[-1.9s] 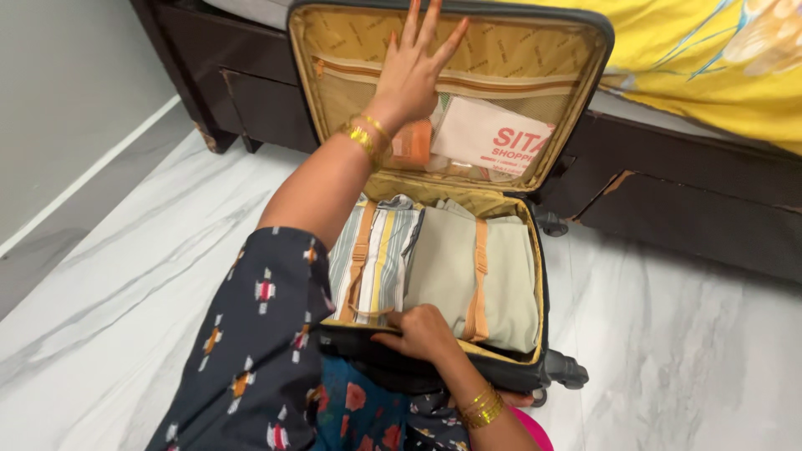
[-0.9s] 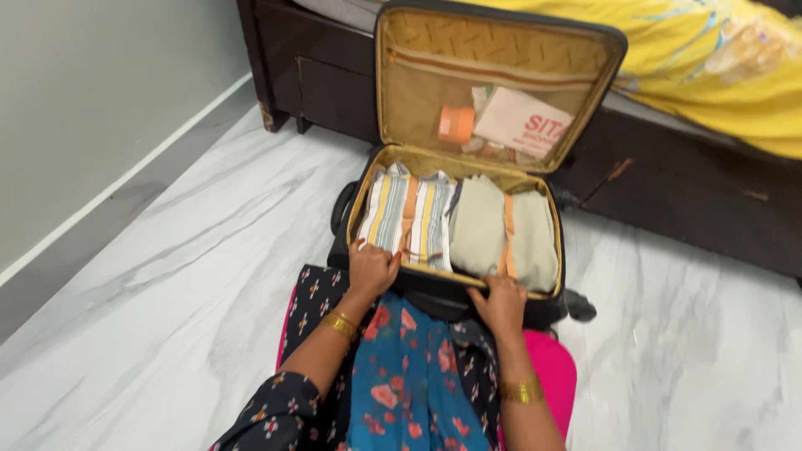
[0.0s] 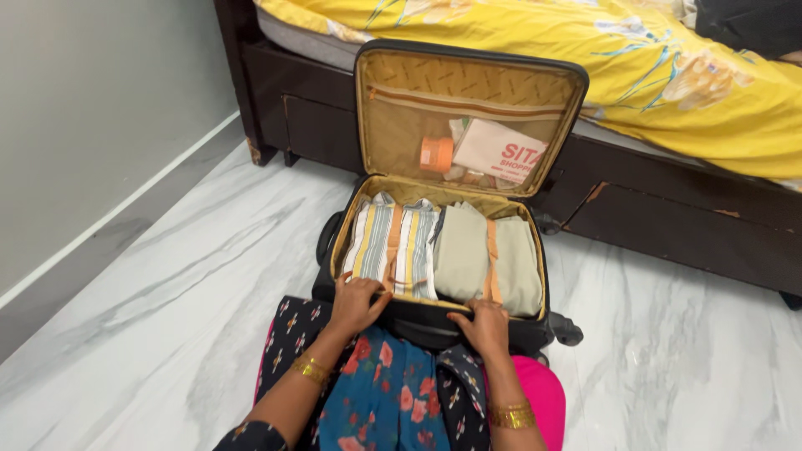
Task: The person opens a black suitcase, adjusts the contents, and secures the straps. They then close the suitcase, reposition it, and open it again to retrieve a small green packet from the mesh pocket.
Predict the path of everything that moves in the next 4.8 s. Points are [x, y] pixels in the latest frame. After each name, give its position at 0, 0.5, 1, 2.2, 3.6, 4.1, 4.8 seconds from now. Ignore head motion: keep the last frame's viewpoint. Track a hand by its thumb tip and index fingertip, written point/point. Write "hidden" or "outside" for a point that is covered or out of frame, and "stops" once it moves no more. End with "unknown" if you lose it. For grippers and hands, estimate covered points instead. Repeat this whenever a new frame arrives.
right hand: [449, 315]/[467, 309] [448, 319]/[465, 313] [449, 324]/[462, 312] [450, 321]/[461, 315] [449, 321]/[457, 316] [450, 319]/[457, 313] [493, 264]/[501, 254]

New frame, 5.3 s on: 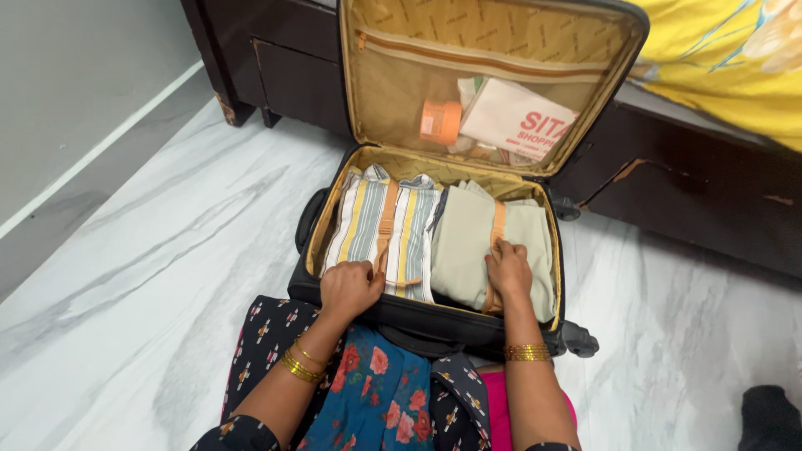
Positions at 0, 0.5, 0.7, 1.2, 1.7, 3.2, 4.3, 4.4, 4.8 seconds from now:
left hand: [382, 273]/[367, 278] [381, 271]/[367, 275] [377, 271]/[366, 276] [376, 268]/[366, 273] [378, 270]/[367, 275] [380, 274]/[368, 280] [404, 299]/[396, 303] [404, 297]/[396, 302] [405, 289]/[396, 295]
right hand: [489, 257]/[500, 240] [495, 266]/[496, 261] [498, 263]/[498, 262] [493, 258]/[495, 253] [487, 274]/[483, 267] [474, 276]/[490, 280] [484, 267]/[498, 256] [474, 273]/[483, 266] [436, 326]/[442, 298]

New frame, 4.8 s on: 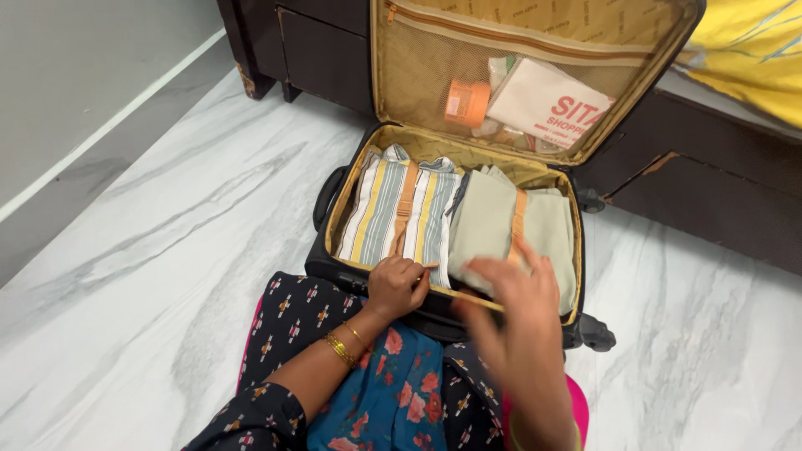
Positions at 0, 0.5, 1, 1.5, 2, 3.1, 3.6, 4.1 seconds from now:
left hand: [428, 271]/[419, 277] [426, 271]/[417, 277] [424, 274]/[416, 280] [428, 273]/[420, 275] [431, 275]/[427, 269] [423, 269]/[410, 271] [410, 265]/[399, 267] [405, 240]/[398, 227]
right hand: [467, 311]/[475, 284] [381, 448]/[370, 405] [482, 262]/[488, 245] [484, 279]/[494, 271] [458, 272]/[460, 260] [441, 278]/[441, 272] stops

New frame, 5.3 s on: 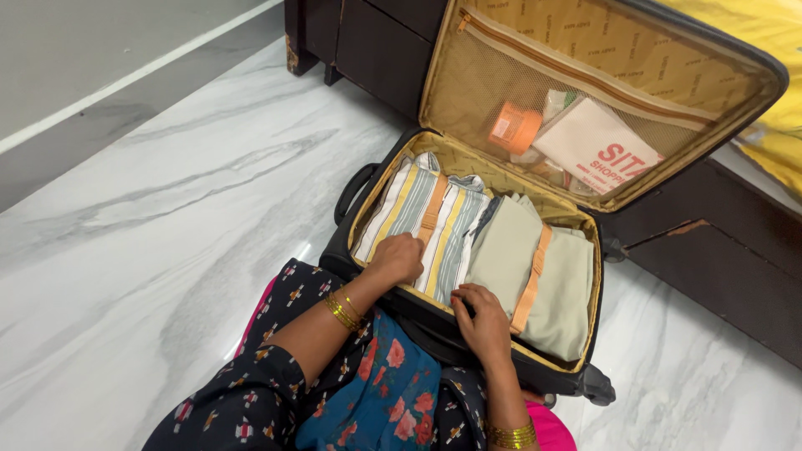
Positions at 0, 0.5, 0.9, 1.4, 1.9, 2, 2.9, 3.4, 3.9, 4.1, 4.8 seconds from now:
left hand: [415, 260]/[415, 257] [420, 258]/[420, 258] [386, 206]/[390, 167] [367, 195]/[385, 187] [376, 194]/[377, 193] [389, 191]/[396, 174] [390, 195]/[389, 192] [396, 187]/[396, 183] [391, 190]/[400, 185] [376, 197]/[393, 182] [385, 217]/[382, 202]

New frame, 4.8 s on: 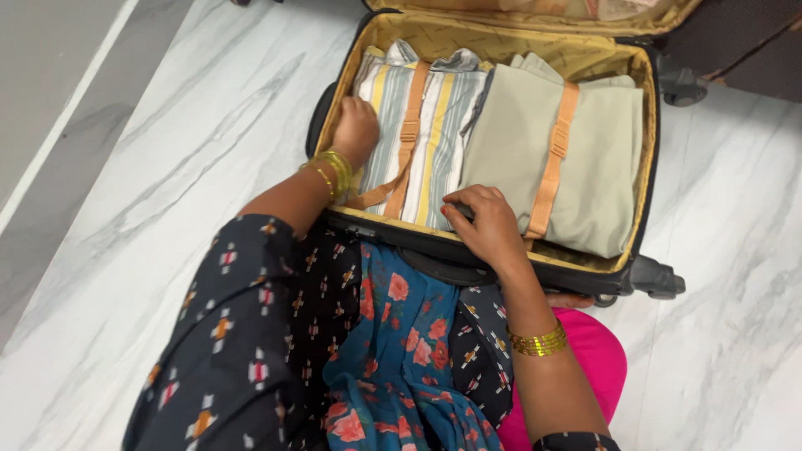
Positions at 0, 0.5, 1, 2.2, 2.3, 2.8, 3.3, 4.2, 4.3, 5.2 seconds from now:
left hand: [366, 129]/[359, 112] [369, 133]/[366, 131] [356, 129]/[356, 111] [338, 113]/[322, 86] [339, 113]/[322, 85] [338, 113]/[325, 84] [341, 114]/[330, 92] [334, 108]/[338, 87] stops
right hand: [446, 209]/[448, 202] [443, 207]/[446, 200] [437, 203]/[439, 194] [394, 2]/outside [391, 6]/outside [389, 34]/outside outside outside outside outside

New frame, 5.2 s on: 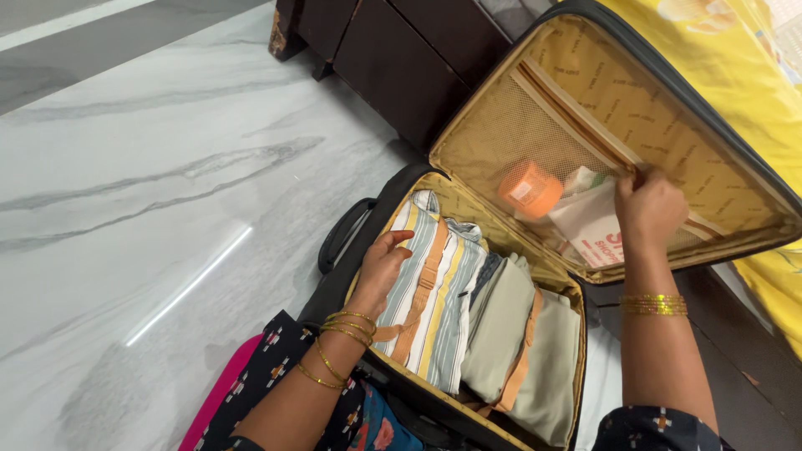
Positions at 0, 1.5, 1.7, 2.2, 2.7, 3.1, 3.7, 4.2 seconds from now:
green and white packet: [585, 179] [585, 179] [585, 179] [585, 179] [585, 179] [580, 179] [628, 166] [610, 188]
left hand: [407, 252]/[413, 236] [407, 250]/[414, 237] [409, 250]/[415, 237] [409, 251]/[416, 240] [410, 251]/[416, 239] [412, 253]/[419, 241] [411, 251]/[417, 239] [420, 255]/[428, 243]
right hand: [630, 175]/[639, 178] [701, 253]/[712, 261] [698, 247]/[709, 257] [652, 227]/[651, 216] [588, 181]/[591, 162] [577, 184]/[580, 161] [668, 170]/[669, 177] [619, 216]/[638, 198]

